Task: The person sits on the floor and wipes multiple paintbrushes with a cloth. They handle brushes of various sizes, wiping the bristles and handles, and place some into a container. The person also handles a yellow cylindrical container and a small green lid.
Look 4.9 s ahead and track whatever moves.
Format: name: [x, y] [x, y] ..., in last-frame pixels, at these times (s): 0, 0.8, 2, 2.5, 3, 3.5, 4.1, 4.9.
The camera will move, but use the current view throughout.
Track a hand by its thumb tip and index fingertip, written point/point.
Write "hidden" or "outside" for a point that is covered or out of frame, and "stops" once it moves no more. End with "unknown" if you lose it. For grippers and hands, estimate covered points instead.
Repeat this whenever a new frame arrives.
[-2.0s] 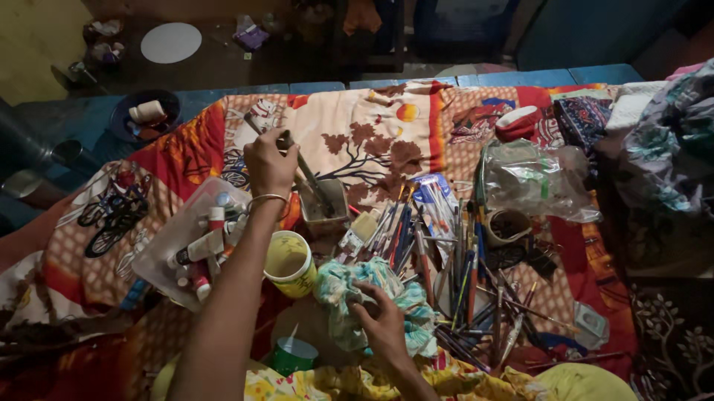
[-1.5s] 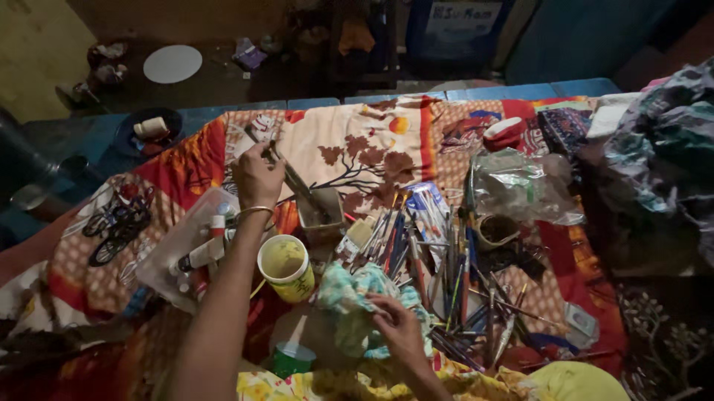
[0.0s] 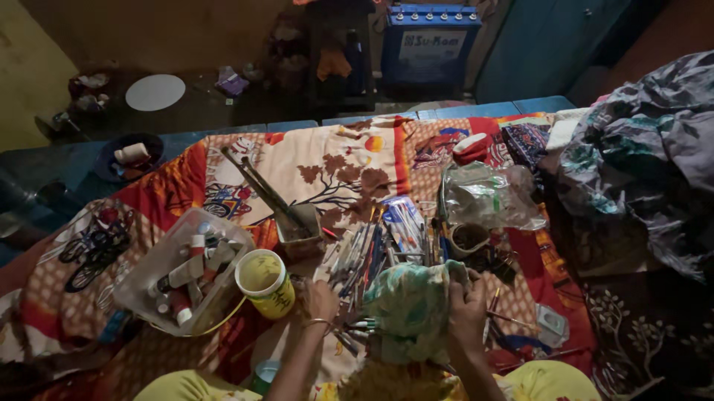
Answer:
teal and white cloth: [411, 306] [389, 309] [386, 318] [384, 326] [390, 325] [385, 324] [384, 323] [379, 347]
wide flat paintbrush with pink handle: [327, 267] [381, 249] [364, 244] [376, 255] [378, 259] [370, 259] [346, 250] [329, 247]
left hand: [330, 288]/[325, 286] [361, 286]/[360, 296] [349, 281]/[352, 280] [360, 295]/[359, 294] [364, 302]/[363, 301] [358, 281]/[356, 276] [337, 271]/[354, 283] [323, 268]/[339, 274]
right hand: [455, 278]/[456, 269] [388, 272]/[392, 258] [408, 283]/[408, 271] [384, 276]/[384, 269] [382, 279]/[388, 268] [387, 280]/[383, 271] [386, 282]/[390, 275] [341, 328]/[337, 314]

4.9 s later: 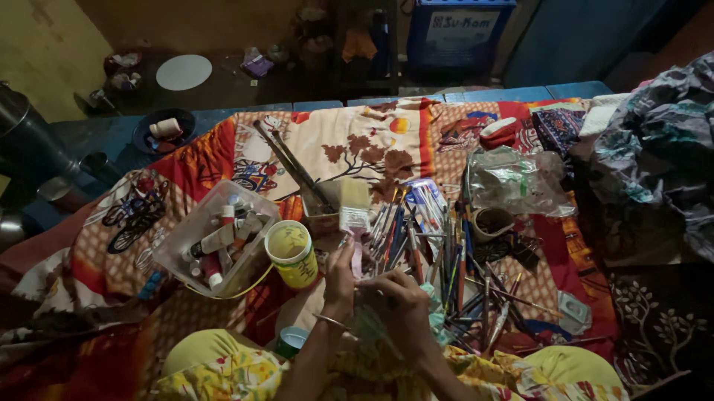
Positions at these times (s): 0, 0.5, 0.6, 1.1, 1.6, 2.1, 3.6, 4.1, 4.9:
teal and white cloth: [399, 317] [401, 318] [399, 318] [380, 323] [381, 331] [384, 340] stops
wide flat paintbrush with pink handle: [354, 221] [350, 240] [341, 238] [341, 246] [336, 258] [339, 267] [371, 256] [371, 255] [356, 251]
blue and white brush packet: [426, 205] [426, 205] [426, 205] [426, 205] [426, 205] [426, 205] [426, 205] [426, 205] [448, 196]
bunch of thin paintbrushes: [455, 265] [455, 265] [455, 265] [455, 265] [455, 265] [455, 265] [457, 261] [461, 259] [472, 262]
left hand: [348, 240]/[363, 247] [346, 263]/[364, 263] [340, 258]/[358, 261] [342, 256]/[349, 286] [336, 269]/[347, 284] [339, 282]/[346, 294] [372, 273]/[364, 272] [369, 269]/[367, 279] [362, 265]/[354, 277]
right hand: [365, 295]/[362, 282] [362, 303]/[359, 295] [359, 314]/[358, 307] [390, 291]/[391, 284] [379, 288]/[378, 284] [401, 278]/[386, 256] [431, 315]/[435, 298] [431, 303]/[434, 277] [448, 252]/[458, 224]

